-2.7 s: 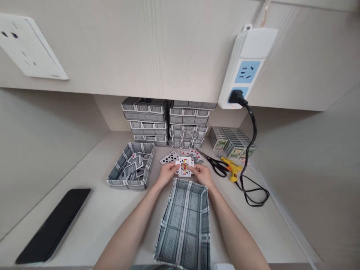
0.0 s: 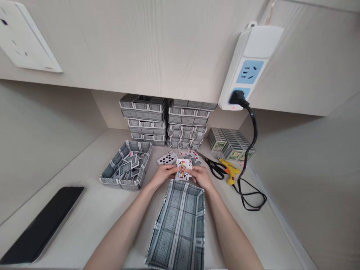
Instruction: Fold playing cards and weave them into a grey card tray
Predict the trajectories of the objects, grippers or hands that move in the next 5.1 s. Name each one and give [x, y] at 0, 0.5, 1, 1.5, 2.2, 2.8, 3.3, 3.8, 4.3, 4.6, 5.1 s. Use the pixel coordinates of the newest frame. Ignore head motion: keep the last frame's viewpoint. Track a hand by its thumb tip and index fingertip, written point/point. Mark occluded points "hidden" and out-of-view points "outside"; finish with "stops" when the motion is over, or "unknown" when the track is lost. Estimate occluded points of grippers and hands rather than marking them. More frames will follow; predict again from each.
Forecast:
right hand: [187, 170]/[188, 173] [186, 172]/[188, 175] [185, 171]/[187, 174] [190, 167]/[192, 173] [189, 168]/[189, 168] [190, 168]/[187, 167] [189, 169]/[187, 168] [191, 166]/[188, 162] [190, 167]/[187, 165] [189, 164]/[187, 164] [189, 163]/[181, 165]

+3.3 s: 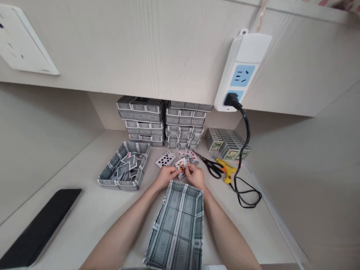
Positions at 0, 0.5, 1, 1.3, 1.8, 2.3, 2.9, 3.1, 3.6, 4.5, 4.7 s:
left hand: [181, 171]/[176, 178] [181, 169]/[176, 175] [182, 171]/[177, 177] [182, 170]/[177, 177] [181, 170]/[177, 175] [182, 169]/[178, 174] [181, 168]/[178, 172] [181, 168]/[178, 173] [177, 165]/[178, 166] [176, 163]/[178, 163] [175, 164]/[178, 163]
right hand: [186, 169]/[185, 168] [188, 166]/[186, 162] [187, 167]/[185, 165] [186, 165]/[185, 164] [187, 163]/[178, 165] [186, 162]/[180, 165] [183, 165]/[182, 172] [185, 166]/[182, 163] [184, 166]/[185, 166] [186, 164]/[184, 162] [186, 165]/[184, 163]

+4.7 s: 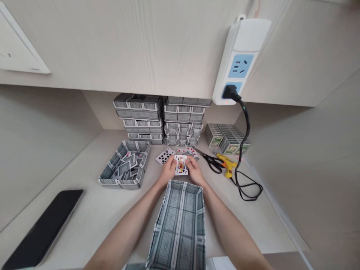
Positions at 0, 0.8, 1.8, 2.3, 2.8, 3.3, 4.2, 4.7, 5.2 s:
face playing card with grey back: [181, 165] [180, 166] [179, 172] [179, 171] [179, 171] [180, 173] [181, 166] stops
face playing card with grey back: [181, 165] [180, 166] [180, 172] [180, 171] [180, 171] [181, 173] [181, 166] stops
left hand: [176, 161]/[178, 160] [176, 161]/[176, 160] [176, 164]/[180, 166] [180, 163]/[180, 164] [181, 163]/[180, 168] [182, 163]/[178, 170] [183, 167]/[180, 168] [179, 162]/[180, 159] [176, 162]/[178, 162]
right hand: [186, 161]/[184, 159] [186, 162]/[184, 160] [185, 162]/[182, 170] [184, 164]/[185, 172] [182, 166]/[183, 172] [181, 168]/[181, 172] [186, 163]/[184, 160] stops

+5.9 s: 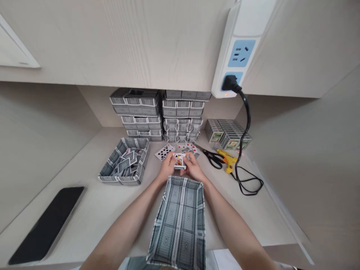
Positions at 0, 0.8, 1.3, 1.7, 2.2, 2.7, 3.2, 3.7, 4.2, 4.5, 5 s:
left hand: [175, 158]/[177, 157] [174, 160]/[178, 160] [174, 159]/[178, 160] [177, 160]/[180, 161] [177, 159]/[179, 157] [179, 158]/[181, 156] [180, 158]/[184, 158] [180, 157]/[182, 159] [179, 157]/[179, 163] [180, 157]/[181, 162] [180, 159]/[180, 165]
right hand: [184, 158]/[184, 156] [183, 160]/[184, 158] [184, 161]/[183, 158] [183, 158]/[176, 165] [184, 159]/[179, 161] [184, 157]/[178, 161] [181, 160]/[177, 165] [181, 160]/[179, 167] [179, 160]/[176, 165] [182, 159]/[178, 167] [182, 159]/[179, 167]

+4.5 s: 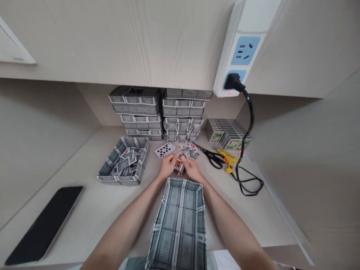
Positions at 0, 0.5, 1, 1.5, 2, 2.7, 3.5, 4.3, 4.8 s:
face playing card with grey back: [179, 165] [181, 167] [180, 165] [181, 162] [181, 163] [183, 164] [187, 157] stops
face playing card with grey back: [179, 165] [181, 167] [181, 163] [181, 160] [181, 162] [181, 162] [165, 158] [155, 159] [162, 151]
left hand: [180, 156]/[181, 161] [180, 158]/[180, 164] [178, 156]/[179, 161] [179, 158]/[180, 153] [176, 158]/[182, 154] [179, 161]/[185, 154] [167, 153]/[169, 156] [167, 155]/[161, 160] [165, 155]/[167, 148]
right hand: [182, 158]/[178, 167] [182, 158]/[179, 167] [180, 160]/[179, 163] [182, 158]/[180, 154] [182, 163]/[180, 156] [185, 165]/[182, 156] [190, 154]/[184, 155] [196, 150]/[187, 152] [195, 150]/[186, 152]

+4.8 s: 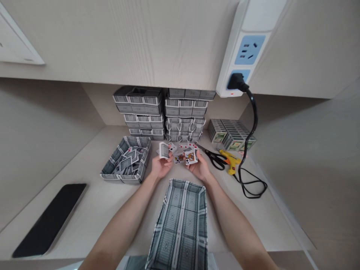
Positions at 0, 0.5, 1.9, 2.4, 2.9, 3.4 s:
face playing card with grey back: [164, 151] [168, 147] [181, 160] [182, 162] hidden hidden
left hand: [167, 154]/[169, 148] [169, 151]/[168, 149] [182, 167]/[183, 165] [184, 167]/[185, 166] [185, 169]/[186, 168] [188, 170]/[190, 165]
right hand: [197, 151]/[188, 152] [197, 150]/[188, 152] [188, 158]/[187, 155] [188, 159]/[186, 156] stops

